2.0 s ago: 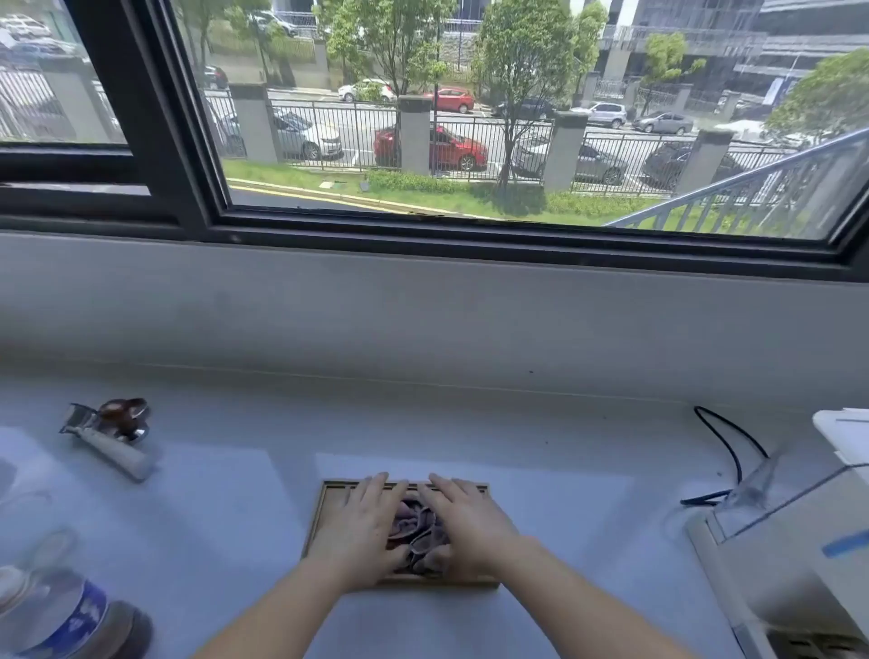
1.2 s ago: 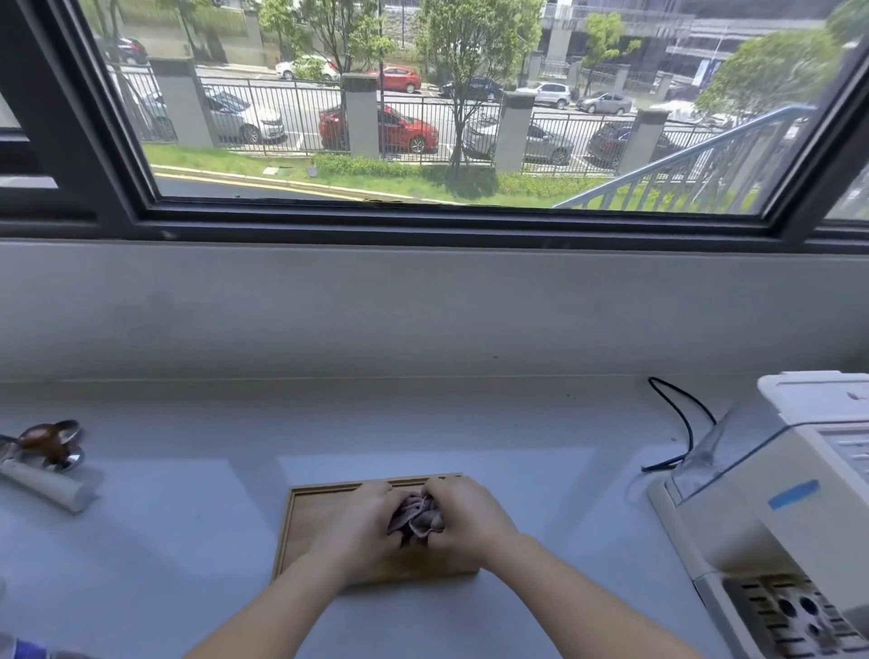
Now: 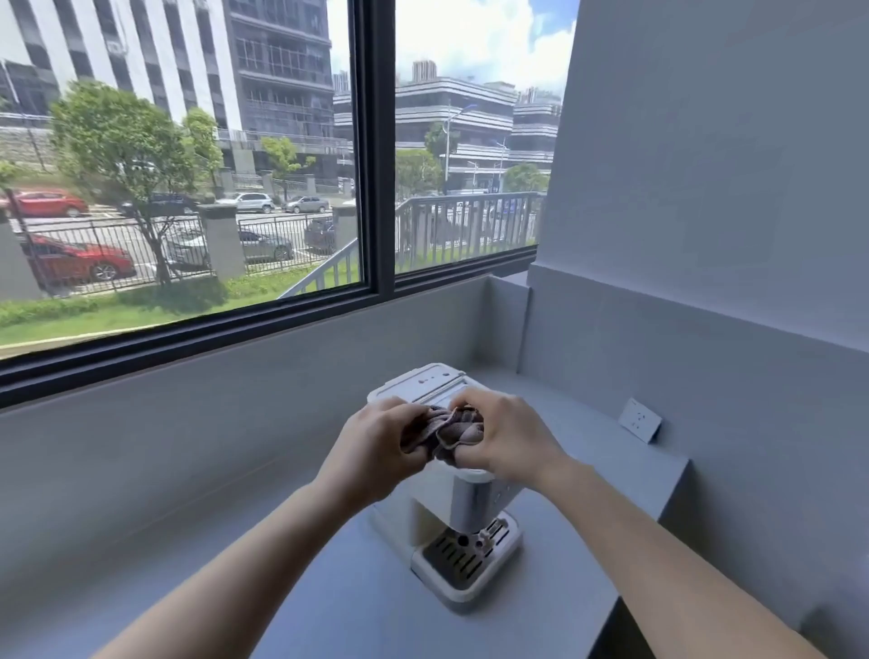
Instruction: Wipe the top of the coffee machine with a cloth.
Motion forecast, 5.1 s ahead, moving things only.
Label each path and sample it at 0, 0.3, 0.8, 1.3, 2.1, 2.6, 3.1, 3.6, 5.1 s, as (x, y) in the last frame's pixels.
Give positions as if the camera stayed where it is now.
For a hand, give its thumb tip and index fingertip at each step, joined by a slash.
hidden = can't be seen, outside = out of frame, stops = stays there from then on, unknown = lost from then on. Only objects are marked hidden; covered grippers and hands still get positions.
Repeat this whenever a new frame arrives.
gray-brown cloth: (443, 431) (504, 421) (505, 435) (519, 415) (484, 427) (485, 417) (468, 405) (428, 427) (468, 390)
left hand: (423, 449)/(435, 418) (491, 439)/(496, 412) (507, 456)/(484, 430) (493, 450)/(485, 457) (490, 449)/(486, 454) (489, 450)/(486, 458) (487, 450)/(487, 456) (486, 450)/(486, 461) (495, 431)/(440, 406)
right hand: (450, 454)/(453, 420) (517, 436)/(502, 406) (516, 440)/(508, 417) (534, 423)/(516, 407) (495, 429)/(497, 430) (487, 408)/(473, 398) (482, 406)/(467, 402) (445, 424)/(431, 427) (481, 391)/(468, 387)

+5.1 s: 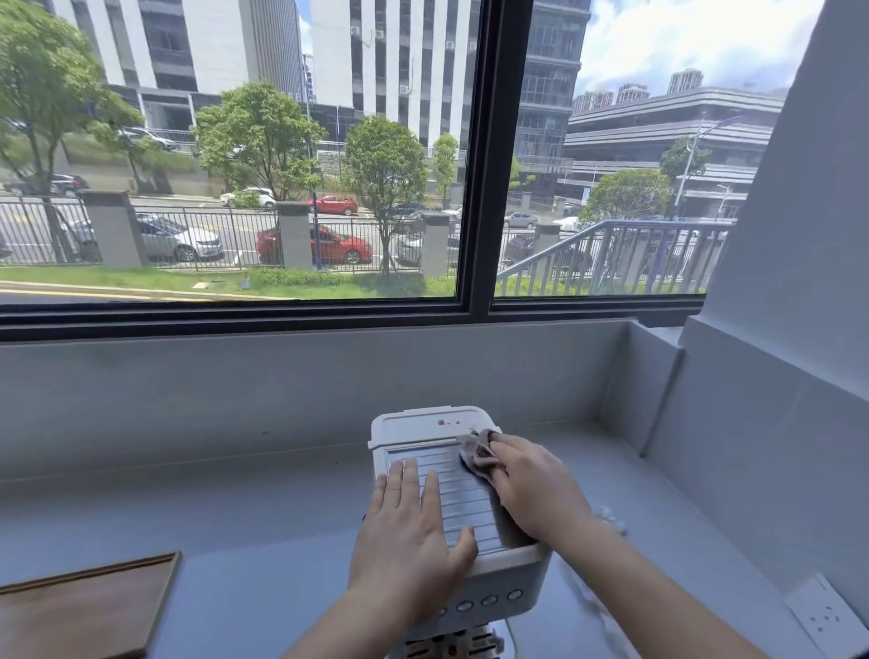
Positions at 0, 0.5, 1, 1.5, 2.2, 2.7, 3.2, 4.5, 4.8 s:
gray-brown cloth: (479, 455) (463, 419) (461, 410) (403, 418) (457, 445) (410, 432) (412, 513) (466, 513) (501, 461)
left hand: (466, 523)/(427, 461) (468, 524)/(429, 461) (466, 525)/(426, 460) (463, 527)/(429, 461) (450, 457)/(455, 408) (443, 457)/(459, 440) (428, 543)/(456, 522) (451, 500)/(441, 458) (472, 519)/(448, 462)
right hand: (493, 463)/(485, 451) (473, 422)/(473, 415) (476, 415)/(466, 406) (411, 428)/(402, 418) (491, 471)/(482, 442) (487, 467)/(490, 437) (494, 471)/(492, 440) (463, 520)/(450, 479) (498, 455)/(505, 469)

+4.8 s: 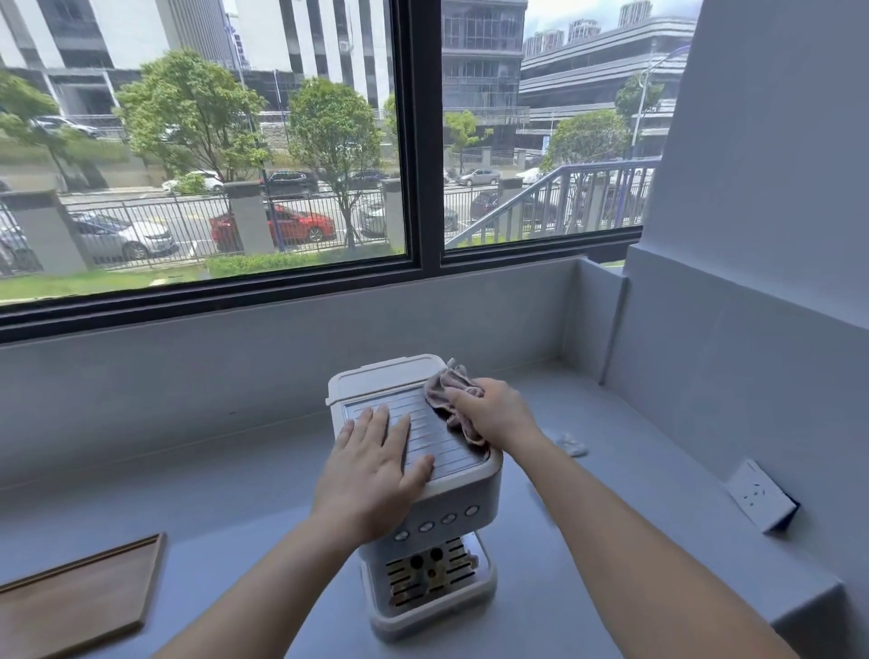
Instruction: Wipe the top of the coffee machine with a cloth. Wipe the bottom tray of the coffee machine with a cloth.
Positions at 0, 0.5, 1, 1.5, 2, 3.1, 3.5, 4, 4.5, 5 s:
gray-brown cloth: (454, 398) (484, 427) (447, 416) (412, 379) (485, 443) (525, 568) (519, 595) (490, 563) (470, 560) (456, 571)
left hand: (425, 450)/(403, 405) (428, 451)/(404, 409) (428, 455)/(405, 409) (423, 451)/(402, 407) (426, 455)/(405, 414) (346, 552)/(327, 491) (395, 633)/(347, 595) (399, 629)/(359, 590) stops
right hand: (449, 392)/(459, 405) (499, 425)/(495, 452) (457, 419)/(451, 413) (425, 376)/(418, 376) (496, 444)/(486, 454) (524, 578)/(518, 589) (517, 621)/(525, 567) (488, 568)/(479, 543) (467, 560)/(458, 546) (457, 593)/(452, 560)

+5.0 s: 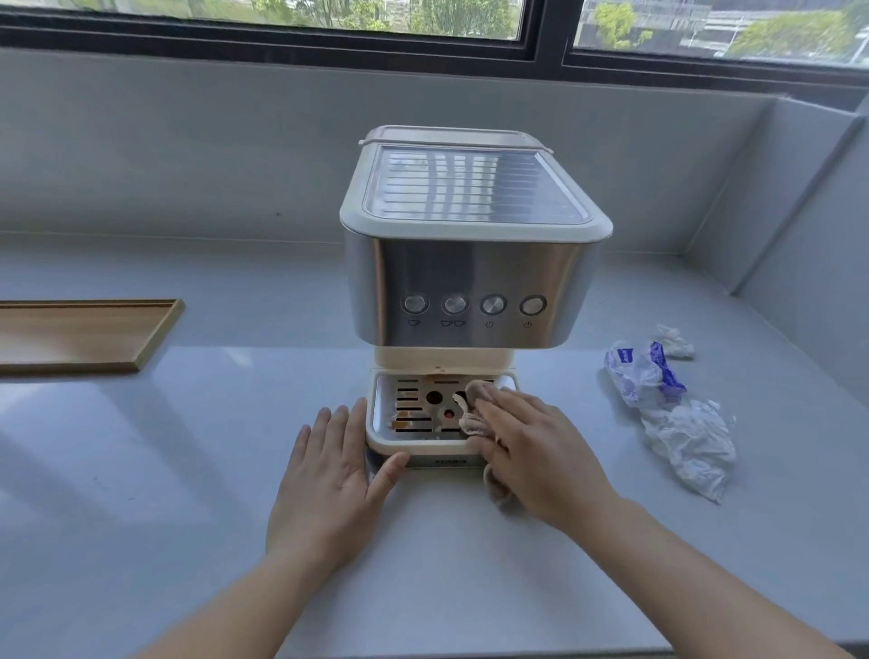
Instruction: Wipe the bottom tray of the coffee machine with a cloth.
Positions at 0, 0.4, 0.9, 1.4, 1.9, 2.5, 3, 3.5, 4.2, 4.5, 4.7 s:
gray-brown cloth: (482, 419) (487, 420) (485, 404) (474, 384) (460, 408) (436, 403) (441, 402) (387, 421) (459, 393) (386, 389) (443, 391)
right hand: (476, 442)/(480, 406) (486, 422)/(498, 443) (474, 442)/(476, 405) (466, 407)/(468, 376) (445, 450)/(434, 422) (429, 434)/(414, 402) (449, 422)/(427, 394) (407, 430)/(376, 415) (462, 403)/(446, 386) (384, 395)/(372, 374) (447, 393)/(434, 383)

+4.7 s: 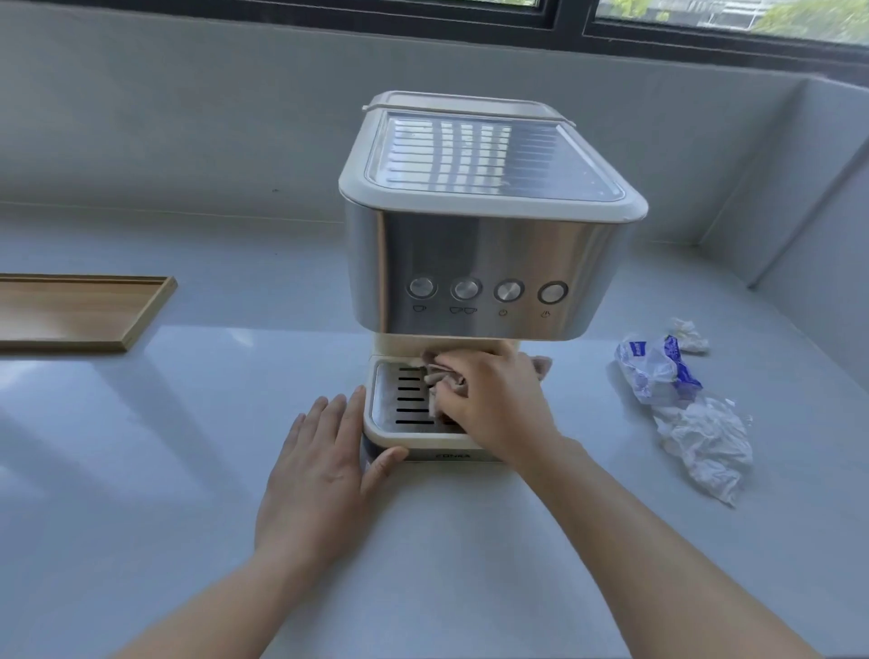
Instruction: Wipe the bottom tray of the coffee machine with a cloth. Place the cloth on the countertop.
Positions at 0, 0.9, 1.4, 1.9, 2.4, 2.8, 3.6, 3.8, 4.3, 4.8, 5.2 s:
gray-brown cloth: (447, 382) (382, 365) (484, 362) (447, 373) (366, 375) (497, 367) (414, 481) (430, 489) (388, 469) (341, 445) (271, 513)
left hand: (393, 444)/(358, 384) (395, 445)/(359, 386) (395, 447)/(359, 385) (395, 445)/(358, 384) (397, 444)/(363, 392) (395, 448)/(360, 387) (392, 442)/(361, 388) (361, 444)/(352, 395) (330, 525)/(344, 454) (262, 459)/(277, 440) (116, 536)/(143, 518)
right hand: (451, 385)/(437, 373) (389, 372)/(388, 369) (488, 369)/(496, 380) (452, 392)/(448, 358) (394, 370)/(378, 368) (510, 372)/(499, 355) (441, 499)/(427, 481) (427, 532)/(443, 459) (368, 509)/(373, 462) (302, 457)/(319, 436) (201, 539)/(227, 524)

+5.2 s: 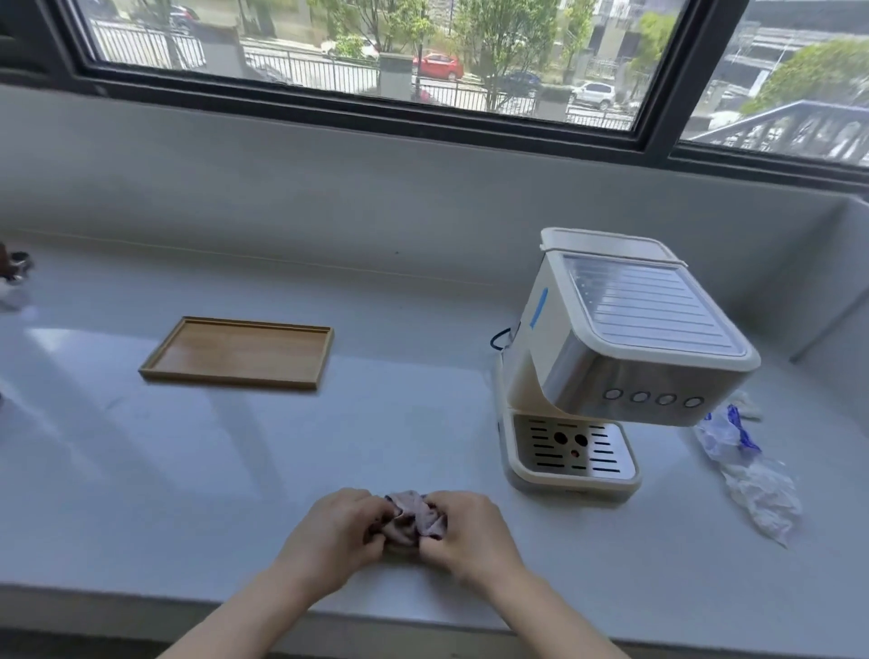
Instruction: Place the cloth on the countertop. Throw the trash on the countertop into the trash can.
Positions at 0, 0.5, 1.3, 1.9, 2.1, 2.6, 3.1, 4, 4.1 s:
gray-brown cloth: (409, 522) (287, 471) (293, 467) (269, 476) stops
left hand: (372, 533)/(382, 522) (230, 494)/(232, 491) (263, 488)/(264, 437) (409, 510)/(396, 446) (497, 539)/(483, 466) (694, 572)/(670, 494) (760, 548)/(738, 486) (733, 447)/(714, 428) (735, 446)/(717, 432)
right hand: (428, 540)/(441, 531) (307, 483)/(314, 476) (301, 473)/(315, 428) (456, 514)/(460, 460) (554, 542)/(550, 483) (764, 578)/(756, 513) (850, 575)/(839, 529) (788, 515)/(769, 497) (791, 514)/(774, 504)

